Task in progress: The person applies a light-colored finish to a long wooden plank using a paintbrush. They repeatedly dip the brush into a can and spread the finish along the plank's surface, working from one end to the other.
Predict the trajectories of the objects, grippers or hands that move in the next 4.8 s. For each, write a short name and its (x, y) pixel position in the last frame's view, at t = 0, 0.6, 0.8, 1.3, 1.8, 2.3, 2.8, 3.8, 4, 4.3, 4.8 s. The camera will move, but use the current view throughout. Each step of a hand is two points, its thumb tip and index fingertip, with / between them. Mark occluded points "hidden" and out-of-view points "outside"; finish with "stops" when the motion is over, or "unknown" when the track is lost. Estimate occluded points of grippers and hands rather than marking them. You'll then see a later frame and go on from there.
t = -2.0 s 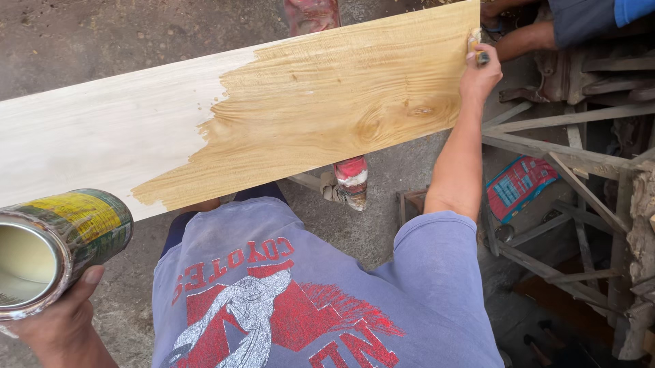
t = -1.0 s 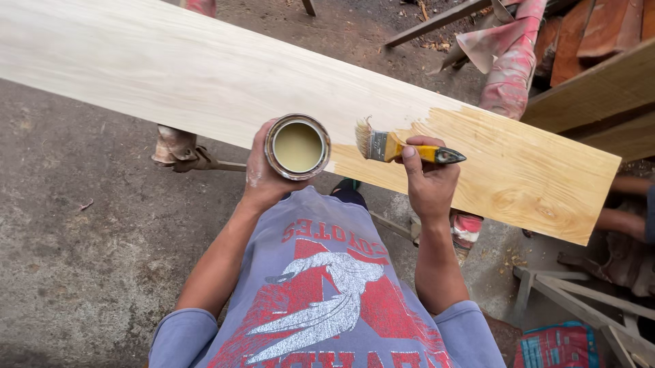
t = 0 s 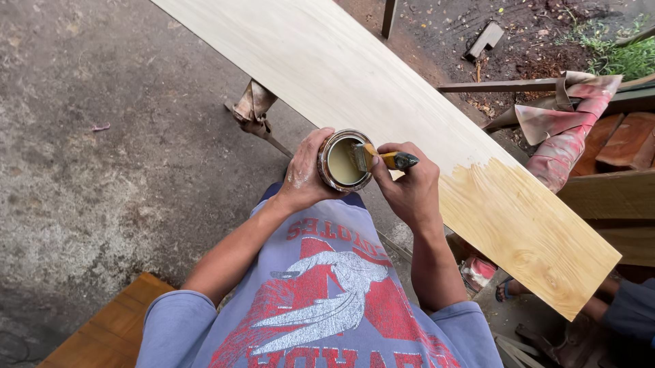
open metal can with yellow label: (346, 160) (244, 151) (212, 143) (159, 114) (149, 102) (174, 91) (219, 93) (246, 97) (247, 98) (250, 96) (261, 111)
paintbrush with yellow and black handle: (380, 158) (275, 136) (253, 122) (227, 101) (361, 83) (439, 167) (439, 167) (354, 108) (416, 152) (362, 116) (473, 196)
left hand: (349, 190)/(330, 132) (262, 175)/(212, 129) (234, 167)/(181, 122) (185, 139)/(126, 94) (179, 135)/(110, 72) (210, 128)/(162, 69) (244, 135)/(212, 79) (267, 140)/(231, 64) (266, 144)/(229, 68) (266, 141)/(241, 82) (277, 154)/(254, 100)
right hand: (376, 158)/(381, 152) (277, 135)/(278, 128) (255, 120)/(257, 115) (232, 101)/(235, 95) (365, 81)/(367, 80) (446, 164)/(447, 165) (438, 162)/(439, 162) (360, 112)/(363, 110) (419, 151)/(421, 150) (365, 122)/(370, 119) (476, 194)/(475, 195)

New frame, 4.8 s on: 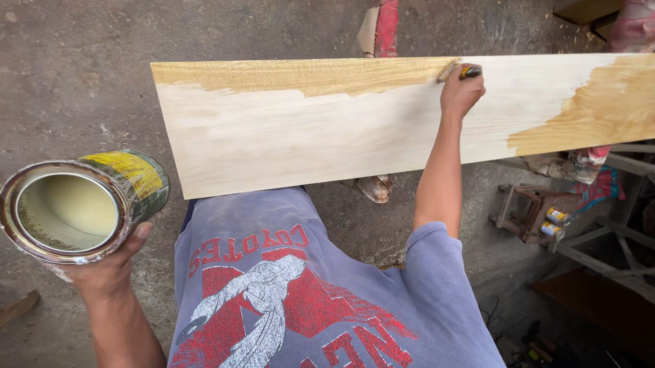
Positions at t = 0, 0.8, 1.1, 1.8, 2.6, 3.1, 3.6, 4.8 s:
open metal can with yellow label: (82, 206) outside outside (23, 188) (145, 200) (138, 215) (156, 250) (288, 314)
paintbrush with yellow and black handle: (458, 72) (177, 89) (160, 73) (233, 167) (340, 167) (351, 153) (335, 229) (310, 356)
left hand: (147, 227)/(67, 202) (51, 229)/outside (18, 229)/outside (78, 216)/outside (196, 232)/(96, 180) (190, 240)/(91, 196) (182, 275)/(119, 221) (281, 327)/(282, 289)
right hand: (459, 66)/(460, 68) (177, 83)/(172, 74) (167, 84)/(158, 72) (227, 171)/(229, 161) (337, 169)/(339, 163) (351, 151)/(354, 149) (339, 232)/(350, 225) (307, 355)/(316, 349)

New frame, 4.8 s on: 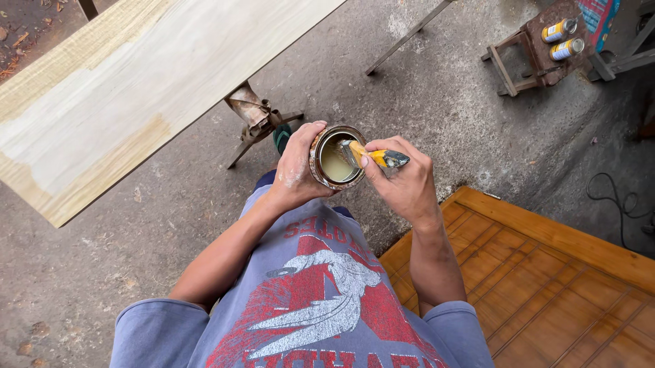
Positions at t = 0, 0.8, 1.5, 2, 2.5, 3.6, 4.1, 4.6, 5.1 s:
open metal can with yellow label: (339, 157) (345, 63) (274, 72) (269, 67) (265, 58) (273, 61) (280, 53) (287, 41) (289, 47)
paintbrush with yellow and black handle: (367, 155) (432, 29) outside outside outside outside outside outside outside
left hand: (340, 183)/(321, 125) (363, 97)/(314, 40) (321, 70)/(240, 78) (315, 73)/(233, 67) (313, 63)/(227, 54) (322, 65)/(272, 53) (331, 61)/(285, 46) (334, 51)/(284, 36) (337, 58)/(287, 44)
right hand: (364, 156)/(370, 147) (439, 25)/(438, 16) outside outside outside outside outside outside outside

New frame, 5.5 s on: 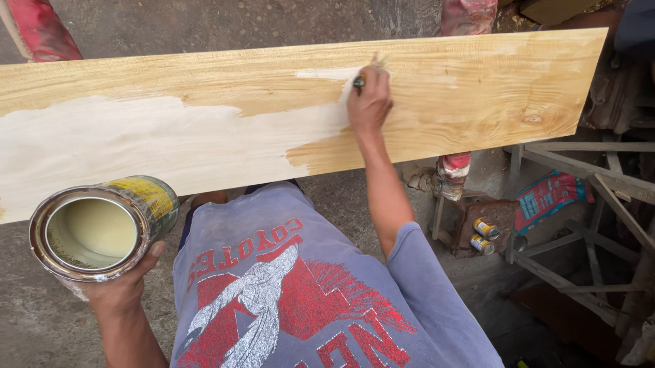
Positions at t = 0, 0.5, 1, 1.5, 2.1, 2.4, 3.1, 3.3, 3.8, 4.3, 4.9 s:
open metal can with yellow label: (101, 228) (99, 238) (83, 238) (112, 210) (102, 221) (91, 227) (76, 231) (45, 234) (15, 248) (21, 248) (0, 236)
paintbrush with yellow and black handle: (367, 74) (411, 82) (413, 74) (223, 169) (85, 242) (86, 238) (110, 246) (125, 225) (254, 152) (185, 138) (328, 91)
left hand: (159, 244)/(100, 219) (158, 253)/(101, 222) (142, 251)/(55, 233) (157, 235)/(58, 194) (142, 239)/(33, 207) (135, 242)/(22, 213) (130, 249)/(7, 222) (104, 250)/outside (79, 262)/outside (87, 261)/outside (75, 249)/outside
right hand: (362, 77)/(366, 70) (405, 78)/(407, 73) (405, 67)/(409, 65) (220, 170)/(225, 160) (82, 246)/(79, 235) (82, 242)/(79, 231) (107, 247)/(108, 241) (129, 225)/(132, 216) (252, 155)/(256, 147) (185, 146)/(184, 136) (318, 94)/(321, 87)

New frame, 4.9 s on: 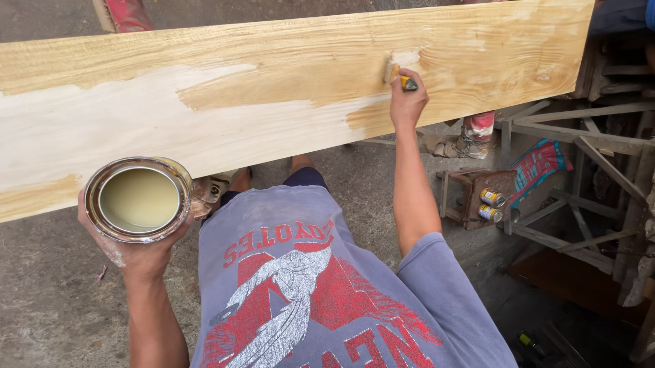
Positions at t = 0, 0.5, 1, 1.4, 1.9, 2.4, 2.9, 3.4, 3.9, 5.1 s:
open metal can with yellow label: (138, 199) (173, 189) (179, 183) (188, 181) (186, 181) (174, 172) (163, 181) (155, 177) (167, 169) (160, 178)
paintbrush with yellow and black handle: (400, 78) (406, 74) (410, 48) (500, 64) (362, 103) (286, 121) (350, 108) (381, 96) (402, 106) (407, 82)
left hand: (195, 216)/(92, 193) (226, 206)/(153, 181) (233, 213)/(180, 176) (239, 205)/(188, 175) (238, 202)/(183, 166) (223, 197)/(176, 167) (211, 203)/(161, 171) (208, 197)/(167, 169) (212, 194)/(151, 165) (209, 202)/(146, 173)
right hand: (391, 80)/(393, 74) (404, 75)/(406, 68) (406, 51)/(410, 44) (503, 62)/(506, 60) (362, 107)/(362, 100) (290, 136)/(289, 125) (348, 117)/(346, 106) (375, 94)/(376, 88) (400, 104)/(400, 101) (405, 83)/(408, 78)

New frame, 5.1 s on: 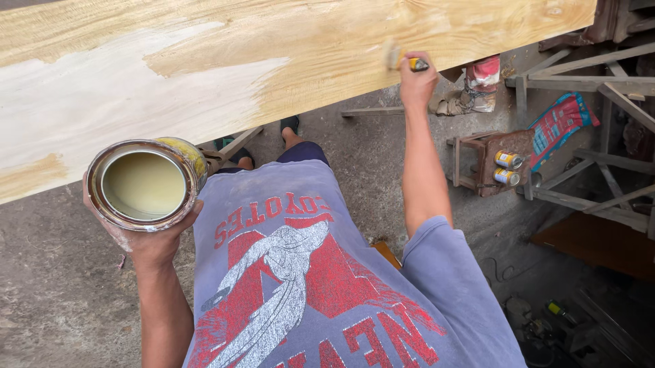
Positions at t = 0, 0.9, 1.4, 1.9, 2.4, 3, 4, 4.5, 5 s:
open metal can with yellow label: (145, 184) (148, 175) (143, 184) (139, 185) (139, 188) (134, 182) (123, 182) (37, 245) outside
paintbrush with yellow and black handle: (406, 61) (308, 50) (364, 4) outside (311, 86) (441, 43) (312, 59) outside outside
left hand: (200, 205)/(128, 179) (204, 208)/(138, 182) (198, 200)/(118, 180) (192, 205)/(114, 182) (193, 202)/(126, 172) (186, 201)/(105, 175) (175, 194)/(86, 175) (92, 248)/outside (46, 272)/outside
right hand: (404, 63)/(408, 57) (316, 53)/(317, 55) (357, 7)/outside outside (309, 84)/(311, 78) (433, 44)/(436, 39) (310, 55)/(315, 49) outside outside

